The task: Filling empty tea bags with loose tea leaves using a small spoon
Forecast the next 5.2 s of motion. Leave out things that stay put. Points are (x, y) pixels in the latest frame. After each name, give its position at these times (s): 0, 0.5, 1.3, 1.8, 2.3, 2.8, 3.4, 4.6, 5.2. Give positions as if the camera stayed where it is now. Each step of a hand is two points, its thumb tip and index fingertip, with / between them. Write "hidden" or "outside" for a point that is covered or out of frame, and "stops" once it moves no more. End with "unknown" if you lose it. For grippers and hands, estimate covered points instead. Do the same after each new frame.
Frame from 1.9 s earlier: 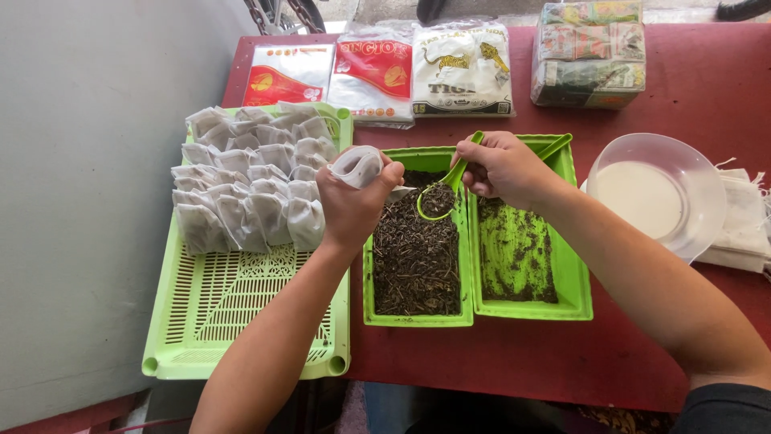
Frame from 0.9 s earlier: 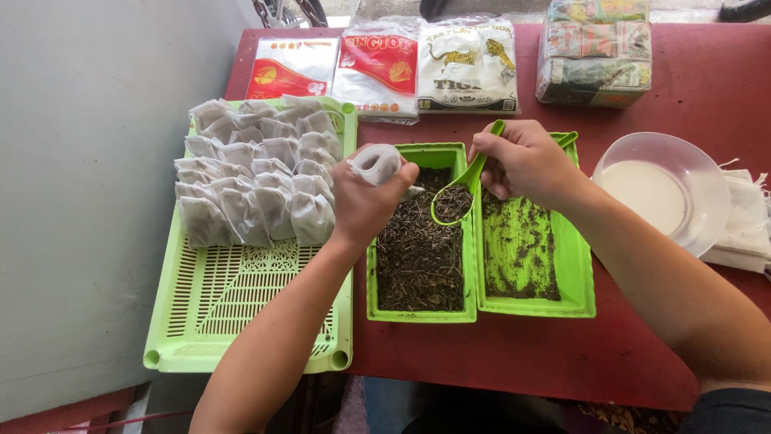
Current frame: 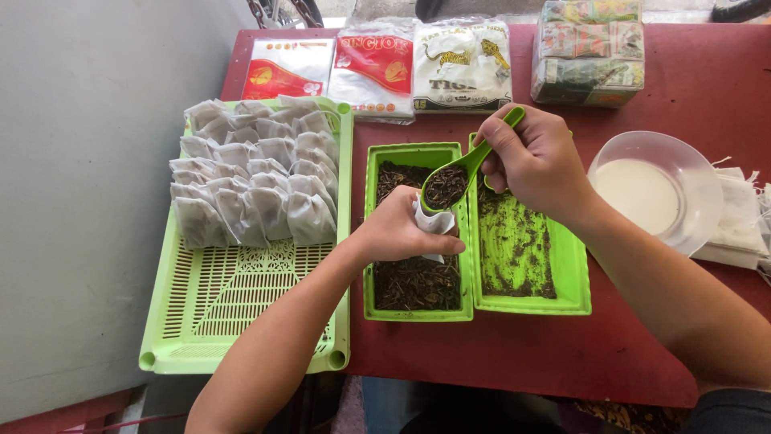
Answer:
green plastic spoon: (464, 169) (457, 184) (434, 214) (477, 191) (453, 178) (462, 155) stops
white drawstring tea bag: (434, 222) (431, 220) (422, 220) (428, 221) (404, 181) (426, 192) (433, 195) stops
left hand: (455, 250)/(447, 239) (455, 248)/(440, 235) (438, 244)/(437, 226) (438, 241)/(441, 230) (432, 185)/(427, 175) (452, 202)/(446, 190) (456, 208)/(452, 194) (458, 211)/(452, 197) (461, 213)/(454, 201)
right hand: (488, 119)/(477, 144) (467, 155)/(459, 175) (445, 229)/(437, 212) (491, 186)/(477, 178) (459, 164)/(460, 164) (473, 175)/(489, 134) (462, 190)/(475, 155) (466, 196)/(470, 184) (466, 199)/(470, 185)

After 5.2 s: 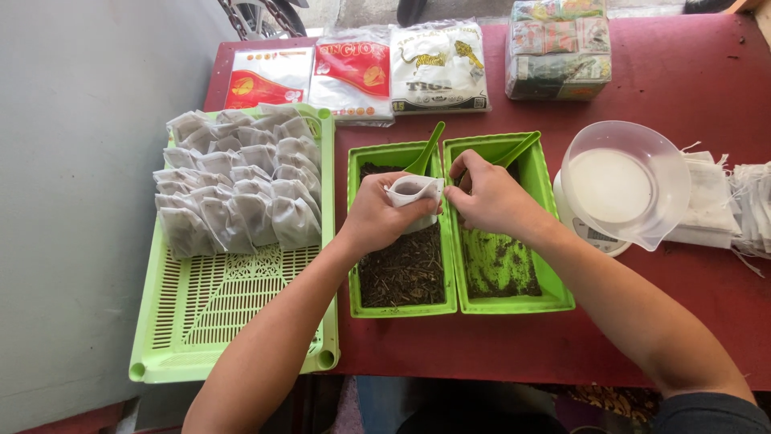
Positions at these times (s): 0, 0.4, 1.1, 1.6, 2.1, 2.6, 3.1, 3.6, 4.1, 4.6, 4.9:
white drawstring tea bag: (417, 195) (425, 190) (471, 181) (464, 185) (468, 194) (452, 181) (448, 172) (450, 172) (454, 169) (454, 175) (463, 177)
left hand: (441, 208)/(434, 196) (451, 201)/(448, 187) (479, 218)/(465, 199) (485, 217)/(470, 166) (452, 186)/(462, 185) (468, 196)/(456, 191) (455, 189)/(451, 188) (464, 193)/(454, 185) (462, 197)/(455, 181) (445, 187)/(450, 189) (457, 177)/(457, 177)
right hand: (447, 194)/(451, 181) (457, 186)/(452, 157) (485, 177)/(481, 159) (484, 178)/(479, 174) (486, 178)/(479, 175) (461, 185)/(457, 173) (448, 185)/(443, 175) (454, 190)/(444, 179) (458, 199)/(455, 190) (462, 205)/(448, 188) (469, 171)/(471, 172)

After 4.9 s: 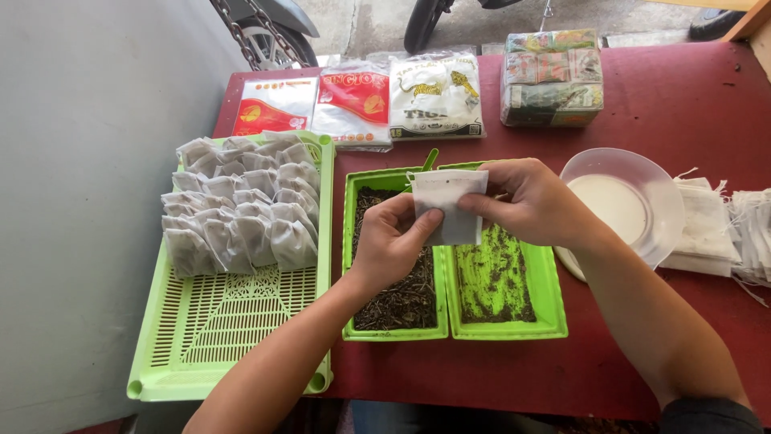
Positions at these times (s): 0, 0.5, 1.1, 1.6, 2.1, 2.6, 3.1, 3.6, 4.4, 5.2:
white drawstring tea bag: (448, 205) (561, 199) (651, 183) (633, 185) (625, 185) (625, 185) (640, 178) (676, 180) stops
left hand: (443, 206)/(444, 205) (524, 203)/(518, 194) (617, 184)/(597, 177) (594, 179)/(579, 177) (586, 171)/(574, 165) (580, 175)/(571, 166) (593, 172)/(617, 124) (502, 247)/(532, 197) (460, 294)/(496, 233) (462, 290)/(495, 228)
right hand: (454, 200)/(457, 200) (528, 210)/(534, 204) (646, 169)/(640, 163) (624, 170)/(617, 168) (623, 166)/(624, 159) (629, 166)/(625, 157) (628, 164)/(628, 142) (511, 229)/(495, 228) (460, 280)/(467, 257) (446, 260)/(461, 253)

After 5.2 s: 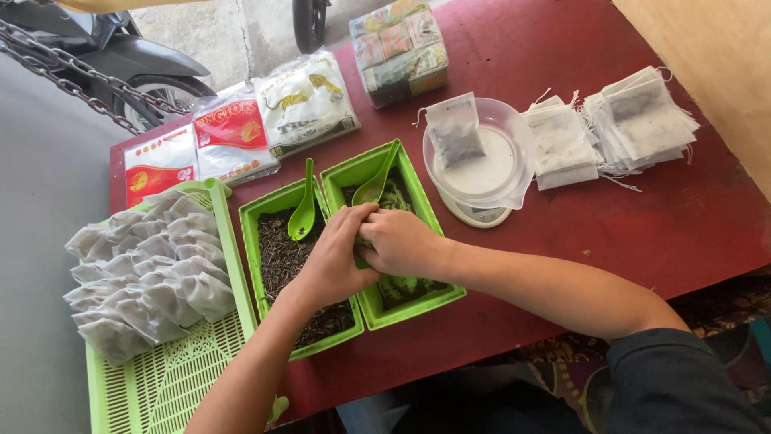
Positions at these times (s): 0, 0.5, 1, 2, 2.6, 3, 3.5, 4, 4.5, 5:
white drawstring tea bag: (455, 130) (455, 130) (455, 130) (462, 122) (439, 124) (308, 208) (262, 254) (275, 249) (282, 237) (300, 231)
left hand: (372, 275)/(378, 208) (374, 272)/(379, 203) (439, 163)/(454, 105) (443, 114)/(447, 96) (424, 115)/(428, 112) (304, 189)/(312, 191) (260, 235)/(276, 236) (276, 233)/(291, 238) (254, 242)/(267, 260) (264, 226)/(282, 234)
right hand: (353, 252)/(367, 239) (355, 250)/(370, 238) (434, 157)/(432, 151) (455, 113)/(449, 93) (435, 121)/(434, 121) (321, 191)/(320, 192) (277, 228)/(271, 228) (289, 236)/(281, 231) (300, 224)/(296, 223) (306, 210)/(306, 210)

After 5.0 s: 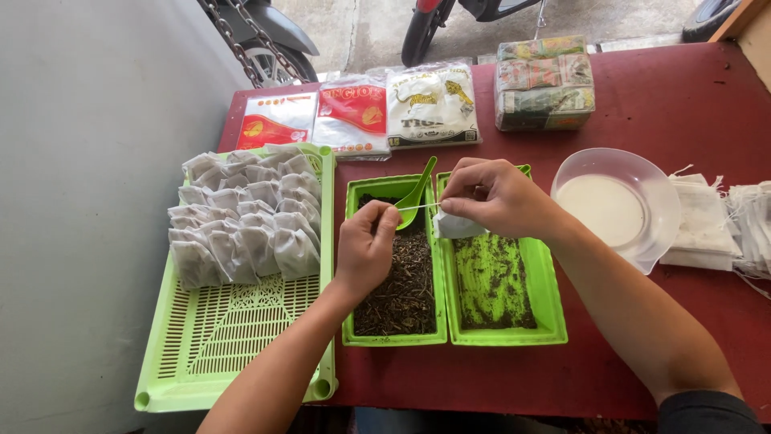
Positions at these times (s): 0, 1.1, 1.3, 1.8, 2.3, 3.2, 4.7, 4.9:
white drawstring tea bag: (455, 223) (422, 233) (422, 236) (427, 235) (424, 237) (412, 244) (260, 283) (265, 275)
left hand: (391, 207)/(401, 221) (416, 216)/(423, 216) (418, 218)/(422, 220) (421, 219)/(421, 221) (417, 218)/(418, 219) (405, 217)/(408, 216) (251, 274)/(260, 266) (260, 268)/(260, 260)
right hand: (441, 205)/(440, 205) (429, 208)/(419, 180) (424, 215)/(419, 212) (428, 211)/(432, 217) (430, 211)/(438, 224) (401, 232)/(398, 221) (260, 254)/(256, 251) (270, 250)/(272, 249)

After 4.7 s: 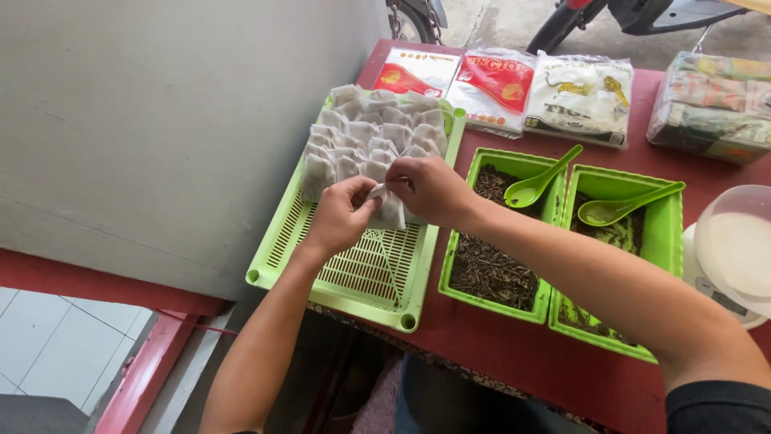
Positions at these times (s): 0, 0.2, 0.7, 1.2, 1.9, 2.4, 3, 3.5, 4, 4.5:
white drawstring tea bag: (387, 207) (387, 205) (391, 203) (393, 202) (388, 202) (407, 196) hidden hidden hidden hidden
left hand: (377, 198)/(386, 194) (380, 198)/(381, 191) (395, 225)/(391, 218) (394, 224)/(389, 205) (394, 228)/(382, 208) (404, 221)/(391, 209) (714, 283)/(754, 237) outside outside outside
right hand: (387, 184)/(384, 180) (393, 185)/(394, 185) (397, 183)/(400, 182) (402, 190)/(406, 188) (385, 222)/(387, 215) (425, 219)/(422, 201) (754, 280)/(757, 254) outside outside outside

